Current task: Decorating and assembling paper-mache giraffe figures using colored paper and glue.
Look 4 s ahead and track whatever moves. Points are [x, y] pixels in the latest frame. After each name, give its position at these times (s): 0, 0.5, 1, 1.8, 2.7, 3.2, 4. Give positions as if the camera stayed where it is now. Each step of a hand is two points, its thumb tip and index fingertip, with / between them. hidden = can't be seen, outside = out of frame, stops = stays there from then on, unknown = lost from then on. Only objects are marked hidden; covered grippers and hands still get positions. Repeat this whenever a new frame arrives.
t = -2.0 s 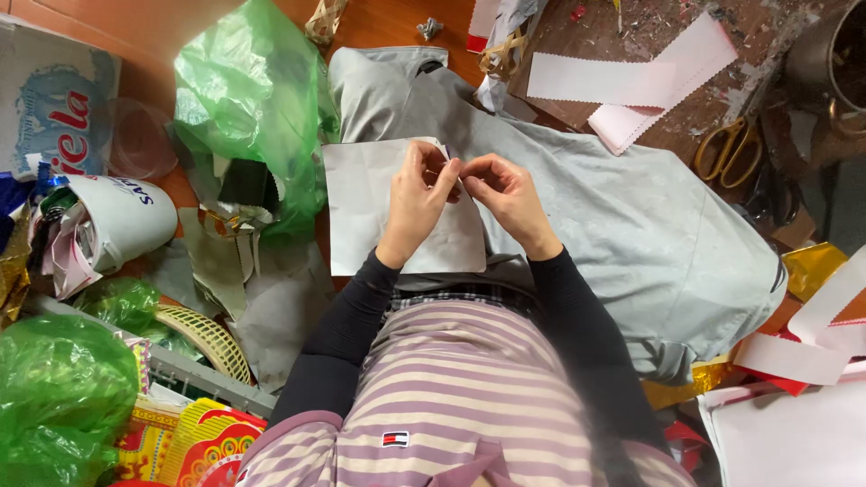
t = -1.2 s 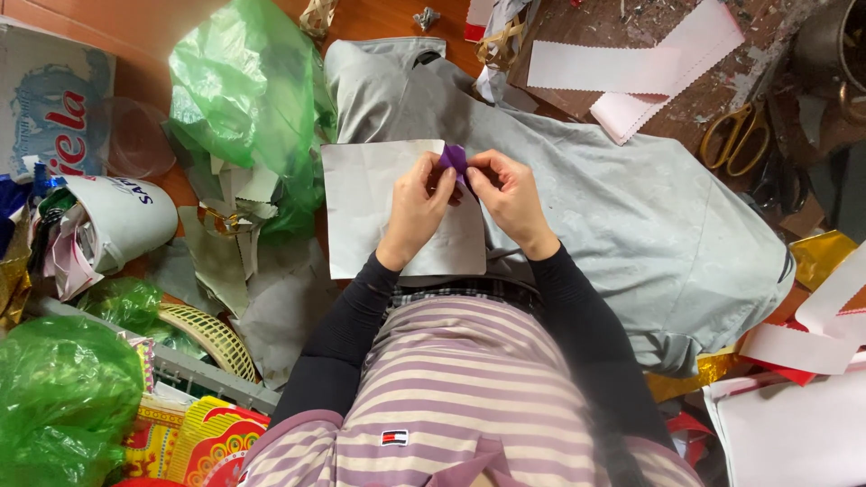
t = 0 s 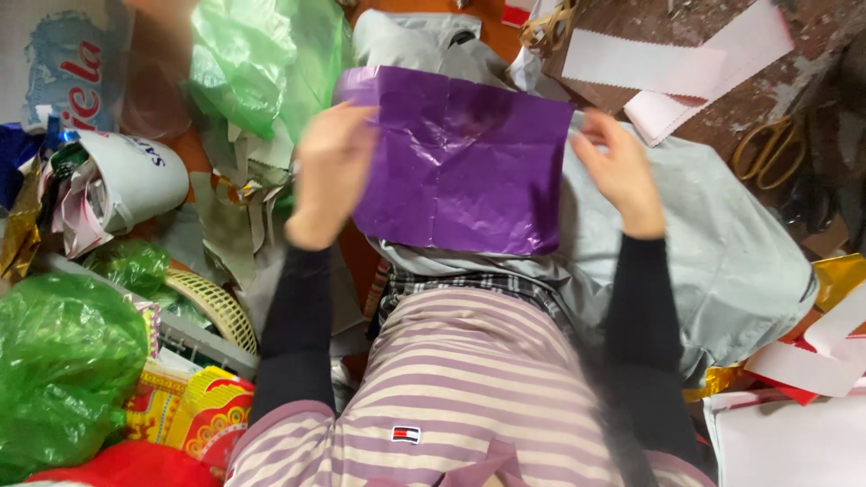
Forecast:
purple paper sheet with white back: [457, 162] [459, 157] [577, 198] [603, 203] [503, 62] [530, 12] [553, 37]
purple paper offcut: hidden hidden [405, 172] [276, 249] stops
paper-mache giraffe figure: [544, 34] [544, 34] [544, 34] [544, 34] [544, 34] [544, 34] outside
left hand: [367, 130]/[368, 108] [444, 104]/[447, 67] [400, 91]/[404, 72] [590, 210]/[598, 173] [472, 45]/[495, 42] [530, 66]/[531, 53] [573, 6]/outside
right hand: [575, 139]/[586, 115] [550, 120]/[548, 135] [673, 156]/[669, 172] [666, 185]/[697, 150] [588, 132]/[597, 79] [582, 39]/[579, 29] outside/[580, 12]

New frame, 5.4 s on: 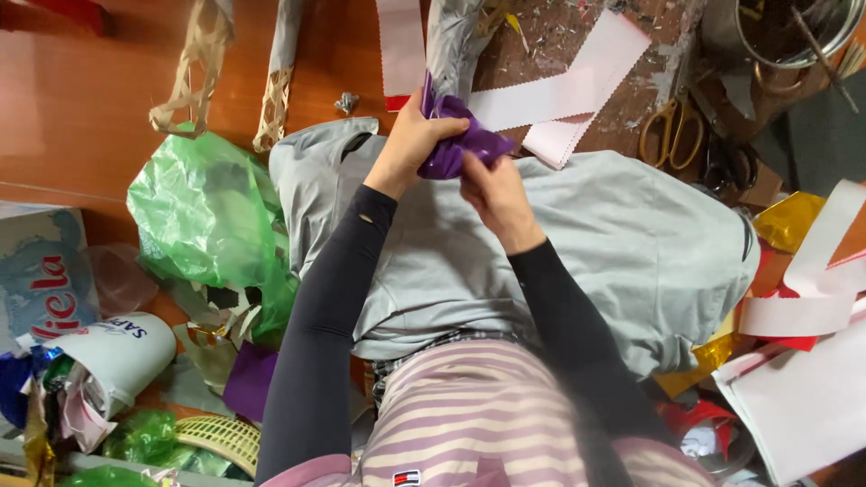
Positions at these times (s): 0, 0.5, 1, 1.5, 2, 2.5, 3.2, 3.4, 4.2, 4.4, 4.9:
purple paper sheet with white back: [457, 139] [439, 139] [437, 136] [397, 141] [394, 138] [394, 145] [421, 149] stops
paper-mache giraffe figure: [455, 38] [454, 42] [465, 22] outside outside outside outside stops
small black paper scrap: hidden hidden hidden [817, 130] [817, 130] [851, 127] [655, 233] [552, 228] [526, 182] [508, 186] [780, 255]
left hand: [461, 121]/[450, 98] [464, 120]/[454, 99] [460, 110]/[459, 98] [428, 120]/[424, 114] [428, 116]/[430, 93] [429, 125]/[425, 102] [481, 221]/[495, 202] [493, 227]/[512, 213] [471, 212]/[488, 210] [468, 196]/[510, 215] [489, 225]/[502, 222]
right hand: [462, 163]/[466, 171] [454, 128]/[460, 106] [459, 114]/[450, 77] [520, 162]/[521, 120] [763, 145]/[769, 144] [833, 148]/[836, 147] [581, 278]/[587, 267] [494, 300]/[493, 291] [492, 261]/[492, 230] [499, 259]/[487, 243] [772, 260]/[798, 275]

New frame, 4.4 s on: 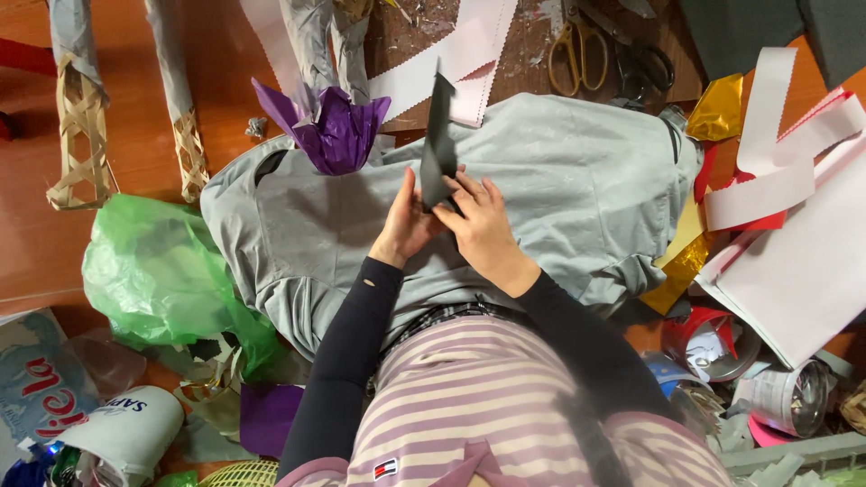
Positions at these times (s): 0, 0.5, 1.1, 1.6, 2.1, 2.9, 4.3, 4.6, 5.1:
small black paper scrap: [438, 146] [705, 125] hidden hidden hidden hidden [793, 173] stops
black paper sheet: hidden hidden hidden [706, 325] [706, 325] [681, 343] [489, 205] [494, 201] [513, 195]
left hand: [409, 170]/[455, 175] [439, 191]/[455, 186] [462, 204]/[486, 188] [497, 220]/[502, 196] [503, 282]/[520, 276] [496, 262]/[510, 258] [438, 221]/[456, 212] [443, 219]/[460, 206] [458, 223]/[465, 230]
right hand: [454, 220]/[436, 207] [709, 133]/[737, 139] [638, 148]/[639, 150] [515, 210]/[522, 183] unknown

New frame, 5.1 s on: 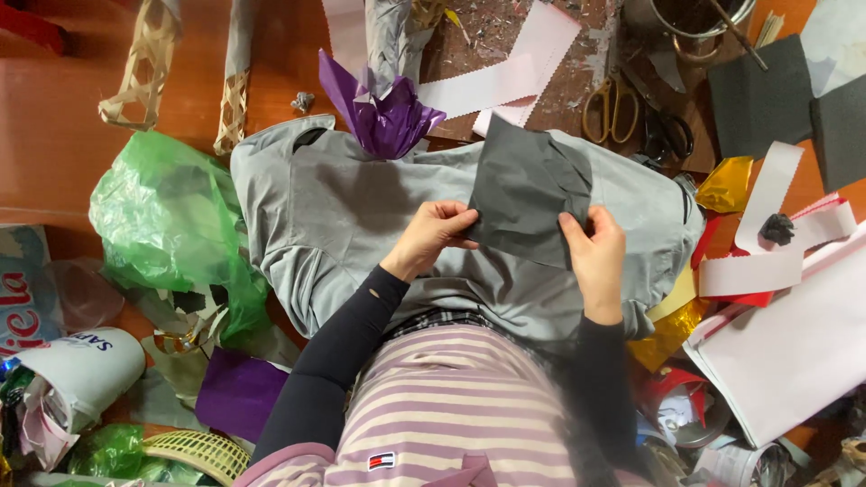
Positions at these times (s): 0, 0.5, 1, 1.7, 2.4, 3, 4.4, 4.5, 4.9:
purple paper sheet with white back: [383, 115] [383, 115] [383, 115] [383, 115] [383, 115] [383, 115] [364, 123] [361, 122] [355, 122]
paper-mache giraffe figure: [396, 34] [396, 34] [396, 34] [396, 34] [396, 34] [396, 34] [410, 33] [409, 31] [400, 2]
black paper sheet: [530, 192] [495, 221] [499, 182] [463, 212] [423, 206] [382, 178] [391, 156] [385, 156] [377, 159]
black paper offcut: hidden hidden [722, 169] [752, 120] stops
left hand: [470, 212]/[475, 221] [475, 214]/[493, 215] [469, 204]/[469, 209] [434, 241]/[440, 244] [381, 201]/[398, 195] [367, 178]/[392, 165] [405, 177]/[379, 155] [402, 167]/[383, 153] [394, 155]/[386, 148]
right hand: [566, 214]/[578, 230] [538, 230]/[531, 233] [711, 221]/[766, 201] [504, 223]/[500, 209] [458, 196]/[462, 150] [448, 221]/[424, 170] [427, 137]/[427, 130] [423, 131]/[426, 129] [399, 118]/[410, 94]

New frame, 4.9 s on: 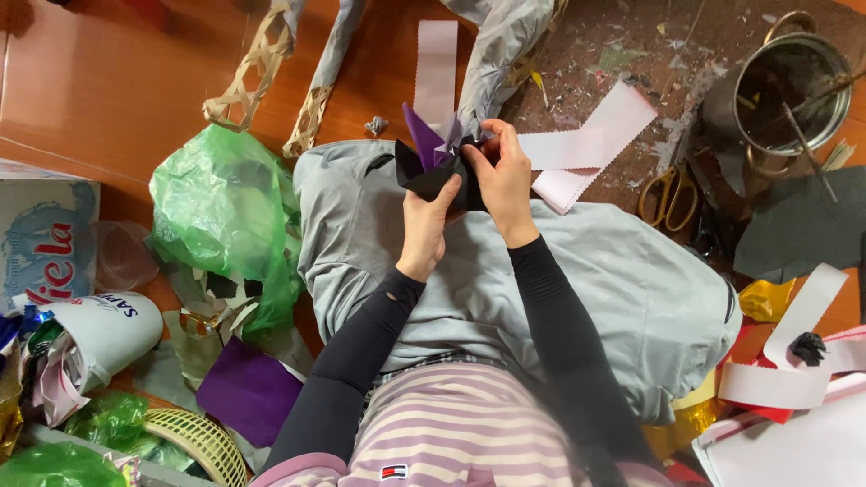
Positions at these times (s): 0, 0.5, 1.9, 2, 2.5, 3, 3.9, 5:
purple paper sheet with white back: [428, 139] [425, 141] [466, 133] [467, 136] [473, 139] [470, 134] [444, 125] [445, 129]
paper-mache giraffe figure: [494, 41] outside [474, 68] [478, 72] [496, 74] [502, 76] [587, 19] [581, 19]
black paper sheet: [440, 179] [465, 175] [470, 175] [472, 178] [469, 177] [466, 167] [433, 176] [432, 168]
red paper strip with white back: [779, 371] [779, 371] [779, 371] [779, 371] [779, 371] [779, 371] [779, 371] outside
left hand: [453, 178]/[445, 169] [454, 166]/[439, 153] [477, 152]/[465, 116] [479, 152]/[463, 113] [483, 156]/[479, 133] [485, 157]/[483, 138] [463, 147]/[467, 145] [455, 134]/[457, 145]
right hand: [468, 146]/[484, 126] [466, 134]/[473, 110] [529, 171]/[523, 163] [508, 207]/[505, 193] [492, 166]/[492, 172] [490, 167]/[486, 154] [481, 146]/[483, 154] outside

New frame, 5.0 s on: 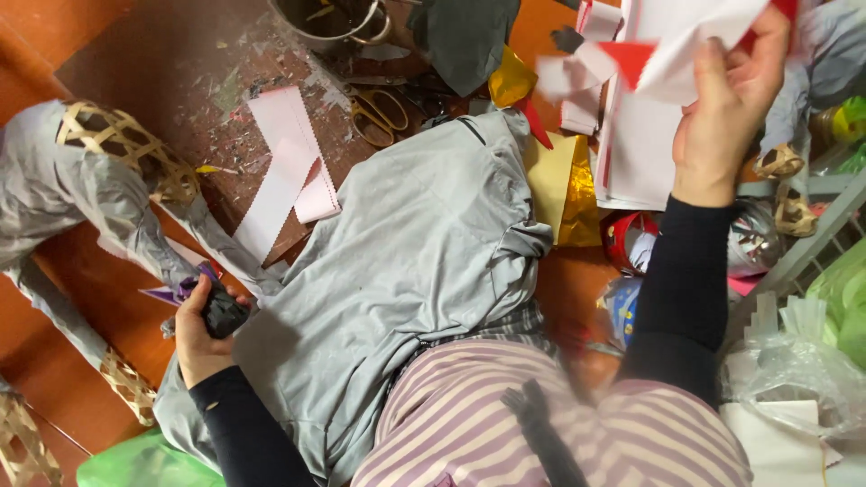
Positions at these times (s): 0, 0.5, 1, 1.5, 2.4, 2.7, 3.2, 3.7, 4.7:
purple paper sheet with white back: [187, 285] [189, 287] [181, 287] [177, 288] [182, 287] [181, 282] [185, 278] [186, 262] [164, 275]
paper-mache giraffe figure: [74, 176] [29, 197] [45, 216] [49, 196] outside outside outside [77, 193] [106, 230]
black paper sheet: [221, 311] [233, 306] [228, 306] [221, 308] [230, 306] [234, 299] [239, 291] [245, 269] [237, 302]
red paper strip with white back: [683, 51] [487, 171] [477, 249] [481, 257] [359, 90] [357, 109] [340, 126] [276, 208] [267, 218]
left hand: [200, 277]/[215, 277] [208, 273]/[224, 281] [205, 272]/[219, 280] [200, 276]/[217, 282] [190, 274]/[214, 276] [196, 269]/[217, 271] [193, 268]/[210, 264] [188, 253]/[200, 242] [175, 311]/[183, 299]
right hand: [714, 46]/[744, 22] [463, 240]/[426, 225] [449, 325]/[432, 292] [568, 109]/[566, 122] [315, 14]/outside outside outside [219, 273]/[185, 256] [250, 258]/[243, 264]

